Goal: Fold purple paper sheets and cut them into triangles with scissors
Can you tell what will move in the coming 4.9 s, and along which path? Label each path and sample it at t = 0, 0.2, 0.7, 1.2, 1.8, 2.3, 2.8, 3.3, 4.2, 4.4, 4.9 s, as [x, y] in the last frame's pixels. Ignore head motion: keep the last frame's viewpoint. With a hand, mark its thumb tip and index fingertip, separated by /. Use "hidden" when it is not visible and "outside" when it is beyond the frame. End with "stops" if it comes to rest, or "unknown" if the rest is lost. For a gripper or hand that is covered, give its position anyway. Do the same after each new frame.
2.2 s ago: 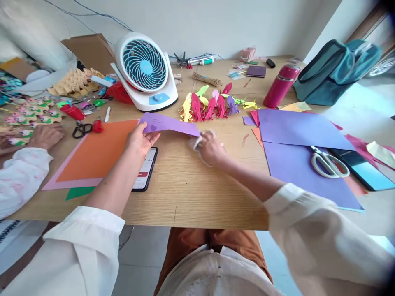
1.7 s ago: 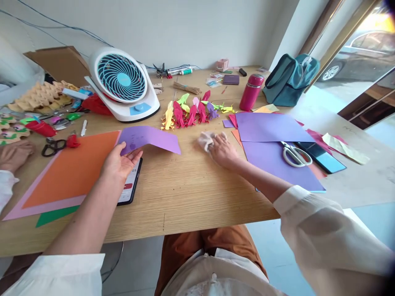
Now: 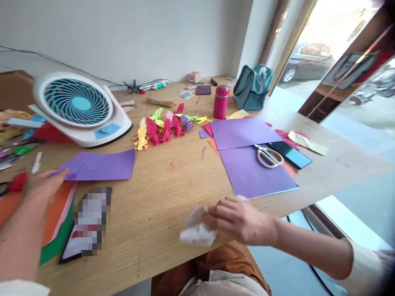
crumpled beige cloth: [202, 225] [275, 120] [289, 126] [303, 132] stops
purple paper sheet: [243, 132] [243, 132] [243, 132] [242, 131] [220, 140] [200, 181] [190, 192] [184, 197] [195, 205] [194, 204] [180, 184]
right hand: [218, 229]/[206, 223] [288, 128]/[279, 121] unknown

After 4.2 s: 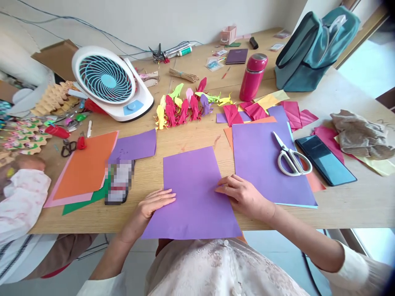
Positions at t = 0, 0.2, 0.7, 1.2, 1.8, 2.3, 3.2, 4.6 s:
purple paper sheet: [192, 196] [191, 194] [179, 174] [179, 172] [183, 170] [184, 175] [183, 180] [187, 155]
left hand: [166, 205]/[178, 201] [164, 207]/[177, 202] [161, 192]/[162, 197] [163, 185]/[157, 190] [185, 168]/[184, 155] [185, 177]/[183, 159] [185, 172]/[180, 173] [174, 153]/[173, 150]
right hand: [229, 194]/[214, 193] [224, 196]/[213, 193] [212, 183]/[225, 192] [211, 177]/[216, 167] [212, 176]/[217, 165] [214, 175]/[218, 166] [216, 179]/[219, 169] [219, 152]/[222, 152]

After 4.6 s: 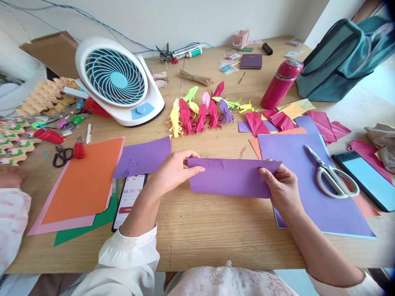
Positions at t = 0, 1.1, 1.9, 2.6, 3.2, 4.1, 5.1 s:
purple paper sheet: [232, 178] [234, 169] [231, 169] [233, 172] [236, 173] [234, 175] [229, 175]
left hand: [205, 170]/[200, 165] [204, 157]/[192, 163] [201, 159]/[193, 163] [203, 160]/[193, 166] [205, 162]/[195, 167] [201, 160]/[189, 167] [200, 159]/[187, 165]
right hand: [260, 170]/[261, 169] [263, 165]/[263, 160] [268, 162]/[263, 162] [271, 161]/[265, 166] [272, 162]/[268, 165] [273, 161]/[268, 170] [272, 159]/[276, 177]

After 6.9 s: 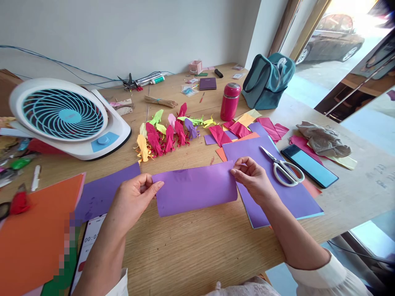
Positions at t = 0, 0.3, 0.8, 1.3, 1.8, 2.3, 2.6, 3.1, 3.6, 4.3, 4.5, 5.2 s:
purple paper sheet: [196, 188] [195, 188] [194, 188] [194, 187] [194, 186] [194, 186] [195, 187] [195, 190] [199, 228] [202, 231] [205, 228] [207, 229]
left hand: [164, 183]/[153, 192] [162, 182]/[151, 192] [162, 182]/[151, 192] [161, 183]/[150, 192] [161, 184]/[149, 193] [160, 184]/[149, 192] [161, 184]/[150, 193] [162, 184]/[150, 193] [164, 217]/[152, 229] [170, 219]/[167, 214] [171, 219]/[181, 208] [182, 223]/[206, 208]
right hand: [231, 170]/[237, 166] [231, 171]/[235, 172] [231, 170]/[237, 174] [231, 170]/[237, 174] [232, 169]/[238, 173] [232, 170]/[232, 165] [232, 169]/[233, 164] [232, 169]/[234, 166] [230, 197]/[237, 191] [230, 201]/[224, 201] stops

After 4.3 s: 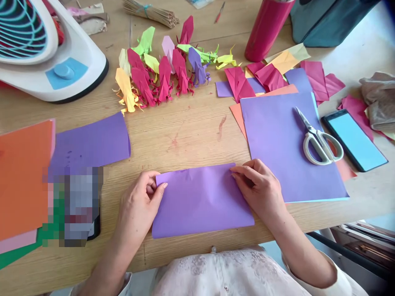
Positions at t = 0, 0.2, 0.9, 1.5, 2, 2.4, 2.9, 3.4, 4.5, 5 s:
left hand: [164, 184]/[161, 179] [164, 186]/[177, 175] [178, 190]/[207, 177] [180, 189]/[210, 176] [178, 190]/[209, 177] [179, 190]/[207, 178] [177, 192]/[208, 178] [177, 191]/[208, 178] [197, 189]/[213, 180] [194, 195]/[211, 181]
right hand: [238, 173]/[231, 172] [239, 174]/[232, 172] [239, 174]/[231, 171] [239, 174]/[233, 168] [237, 170]/[235, 167] [238, 171]/[235, 167] [240, 172]/[234, 169] [237, 173]/[233, 168] [201, 232]/[194, 209] [196, 247]/[191, 221]

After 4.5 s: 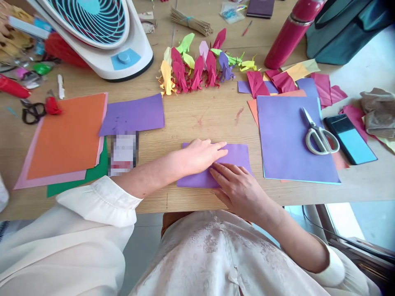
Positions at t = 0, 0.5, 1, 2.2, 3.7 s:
left hand: [214, 157]/[226, 154] [211, 161]/[225, 154] [207, 156]/[226, 153] [213, 184]/[226, 152] [212, 189]/[226, 151]
right hand: [213, 188]/[210, 171] [209, 197]/[206, 179] [208, 205]/[205, 188] [227, 209]/[216, 203] [235, 209]/[237, 212]

